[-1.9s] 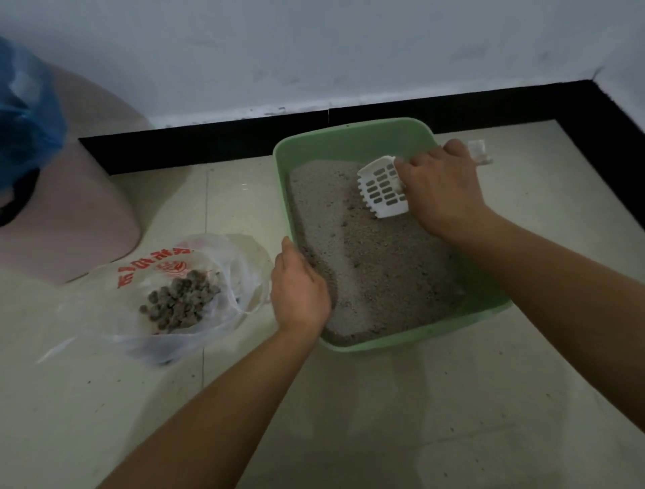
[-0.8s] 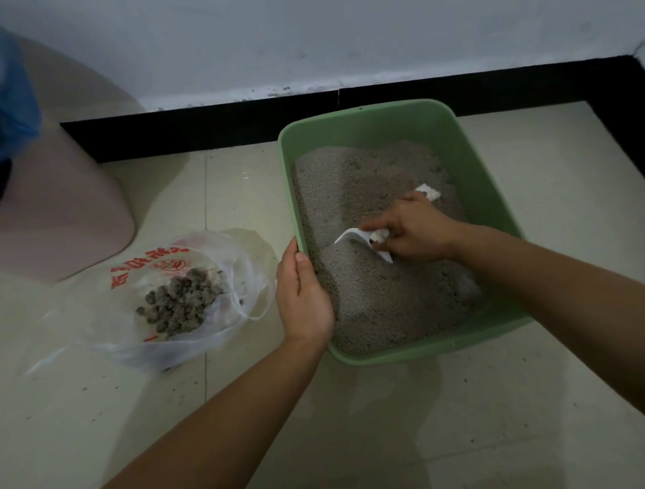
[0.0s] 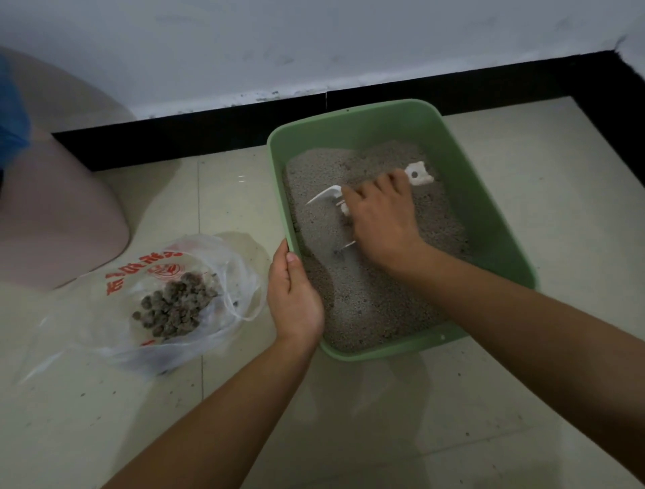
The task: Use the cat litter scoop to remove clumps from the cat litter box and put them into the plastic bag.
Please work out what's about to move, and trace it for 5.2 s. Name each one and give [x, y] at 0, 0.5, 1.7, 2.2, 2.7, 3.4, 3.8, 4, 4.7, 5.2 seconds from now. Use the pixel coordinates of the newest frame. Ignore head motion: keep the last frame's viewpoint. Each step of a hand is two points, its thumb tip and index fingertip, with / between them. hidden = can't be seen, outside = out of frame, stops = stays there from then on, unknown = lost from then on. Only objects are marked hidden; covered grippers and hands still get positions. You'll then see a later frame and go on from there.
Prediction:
white slotted litter scoop: [343, 206] [342, 201] [407, 213] [405, 210] [405, 209] [339, 191] [187, 265] [157, 279] [458, 202] [444, 202]
left hand: [288, 254]/[286, 236] [288, 253]/[284, 236] [287, 254]/[283, 237] [287, 254]/[282, 236] [287, 253]/[281, 236] [241, 284]/[249, 271] [162, 367]/[154, 367] [165, 364]/[164, 360] [311, 258]/[284, 242] [303, 269]/[282, 245]
right hand: [357, 206]/[354, 183] [352, 210]/[342, 179] [419, 200]/[410, 190] [420, 201]/[411, 189] [421, 202]/[414, 190] [345, 206]/[340, 195] [216, 264]/[192, 238] [213, 280]/[181, 257] [463, 190]/[487, 186] [460, 198]/[478, 196]

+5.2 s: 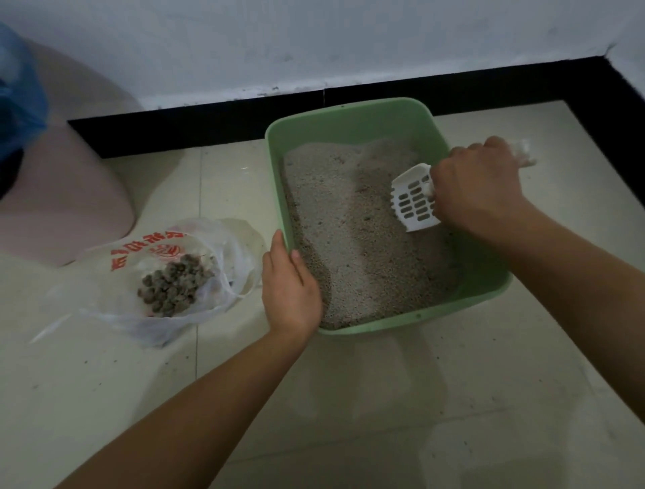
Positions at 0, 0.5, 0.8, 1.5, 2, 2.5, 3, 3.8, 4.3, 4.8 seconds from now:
white slotted litter scoop: [425, 193] [401, 205] [359, 218] [377, 224] [389, 200] [382, 209] [385, 201] [459, 209] [447, 277] [443, 247]
left hand: [292, 251]/[274, 229] [292, 253]/[275, 231] [291, 253]/[275, 232] [282, 248]/[275, 230] [281, 250]/[274, 230] [281, 250]/[274, 230] [282, 250]/[276, 229] [285, 246]/[280, 227] [286, 202]/[272, 192] [278, 203]/[269, 186]
right hand: [441, 190]/[455, 187] [400, 205]/[403, 202] [356, 221]/[355, 214] [385, 232]/[376, 214] [394, 208]/[394, 190] [391, 211]/[389, 188] [394, 206]/[396, 181] [469, 206]/[494, 205] [469, 253]/[473, 245] [443, 252]/[447, 254]

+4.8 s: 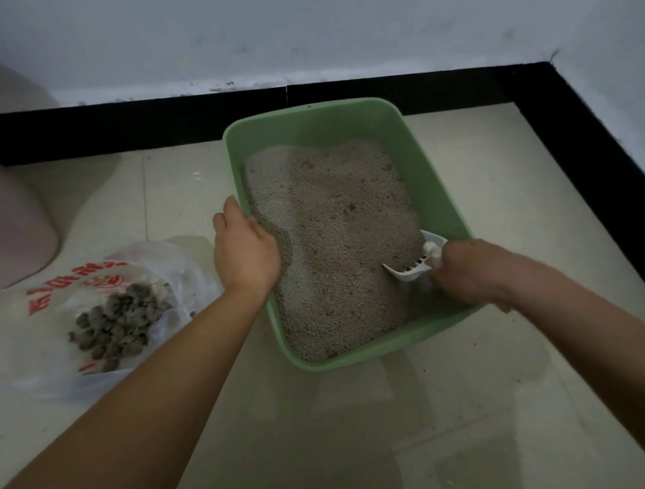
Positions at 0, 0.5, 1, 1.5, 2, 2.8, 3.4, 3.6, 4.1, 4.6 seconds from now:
white slotted litter scoop: [427, 258] [359, 204] [346, 189] [306, 186] [352, 185] [370, 205] [365, 211] [365, 214] [366, 202] [355, 187]
left hand: [246, 218]/[233, 198] [247, 221]/[231, 197] [247, 217]/[231, 193] [249, 213]/[228, 192] [245, 213]/[226, 192] [245, 216]/[229, 197] [245, 214]/[229, 194] [245, 214]/[231, 195] [244, 213]/[226, 192] [222, 207]/[229, 202]
right hand: [429, 264]/[431, 265] [355, 206]/[370, 224] [345, 199]/[346, 195] [306, 195]/[306, 181] [357, 202]/[357, 175] [384, 227]/[381, 197] [378, 230]/[377, 197] [377, 233]/[376, 201] [376, 225]/[377, 194] [363, 207]/[357, 186]

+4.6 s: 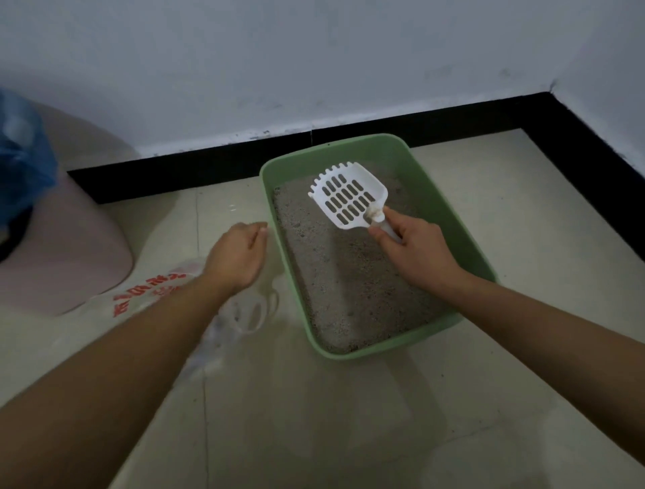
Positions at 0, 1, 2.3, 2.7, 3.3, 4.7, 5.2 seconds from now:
white slotted litter scoop: [367, 209] [339, 210] [402, 201] [368, 242] [430, 230] [371, 306] [350, 266]
left hand: [260, 228]/[265, 225] [196, 246]/[181, 230] [287, 221]/[266, 219] [284, 219]/[271, 219] [277, 220]/[271, 220] [274, 224]/[271, 221] [266, 226]/[267, 222]
right hand: [373, 225]/[368, 208] [365, 231]/[355, 192] [423, 223]/[414, 189] [381, 268]/[373, 233] [434, 226]/[437, 215] [385, 303]/[373, 309] [362, 267]/[354, 266]

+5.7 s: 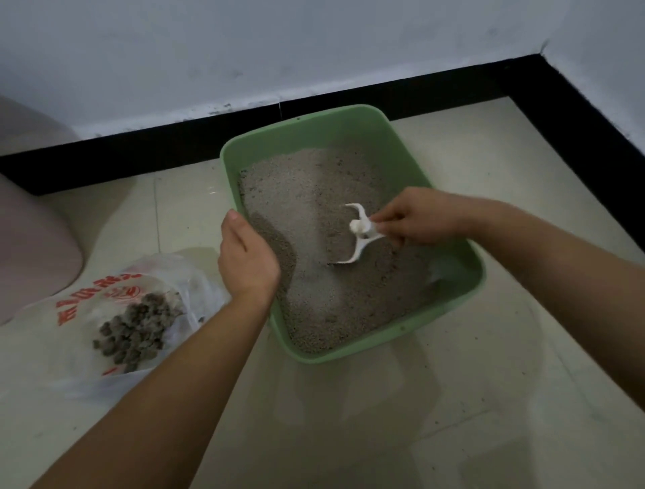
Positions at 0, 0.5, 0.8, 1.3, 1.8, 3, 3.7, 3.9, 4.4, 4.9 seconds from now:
white slotted litter scoop: [363, 232] [426, 261] [428, 234] [426, 234] [374, 294] [359, 274] [374, 223] [372, 227] [365, 233] [371, 224]
left hand: [229, 217]/[226, 211] [231, 216]/[230, 210] [233, 215]/[233, 211] [233, 214]/[236, 211] [233, 215]/[234, 209] [226, 217]/[230, 211] [221, 217]/[232, 212] [222, 217]/[230, 212] [222, 217]/[230, 211] [242, 230]/[233, 209]
right hand: [377, 224]/[369, 232] [415, 275]/[427, 240] [422, 235]/[449, 208] [430, 234]/[438, 212] [378, 293]/[370, 288] [373, 281]/[361, 269] [389, 237]/[385, 229] [388, 238]/[385, 231] [380, 239]/[378, 228] [382, 231]/[381, 226]

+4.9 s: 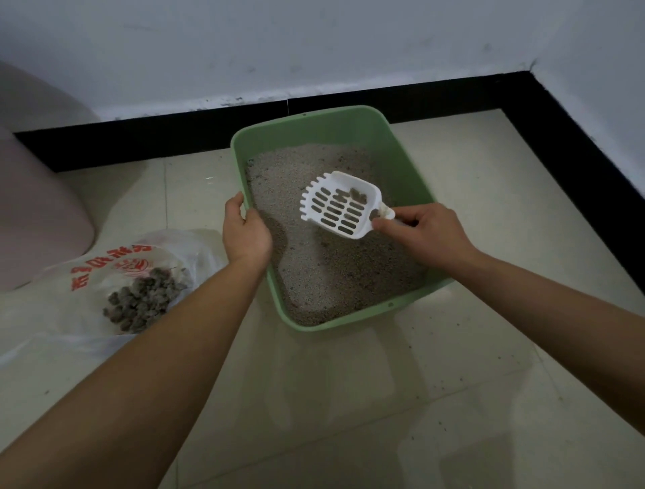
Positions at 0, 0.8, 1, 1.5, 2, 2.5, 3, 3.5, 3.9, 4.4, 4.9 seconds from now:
white slotted litter scoop: [367, 210] [145, 258] [123, 279] [316, 172] [371, 174] [380, 205] [416, 245] [373, 266] [352, 277] [356, 249] [360, 226]
left hand: [249, 210]/[241, 192] [97, 362]/[87, 365] [97, 361]/[80, 365] [199, 271]/[188, 263] [284, 271]/[262, 263] [279, 272]/[264, 266] [279, 269]/[267, 266] [271, 269]/[274, 263] [267, 269]/[273, 260] [264, 270]/[266, 256] [267, 270]/[261, 259]
right hand: [376, 216]/[375, 213] [173, 253]/[170, 234] [169, 272]/[160, 254] [321, 180]/[356, 154] [409, 181]/[401, 153] [421, 204]/[405, 177] [420, 236]/[419, 223] [378, 267]/[382, 267] [354, 279]/[346, 276] [367, 255]/[360, 251] [372, 237]/[367, 228]

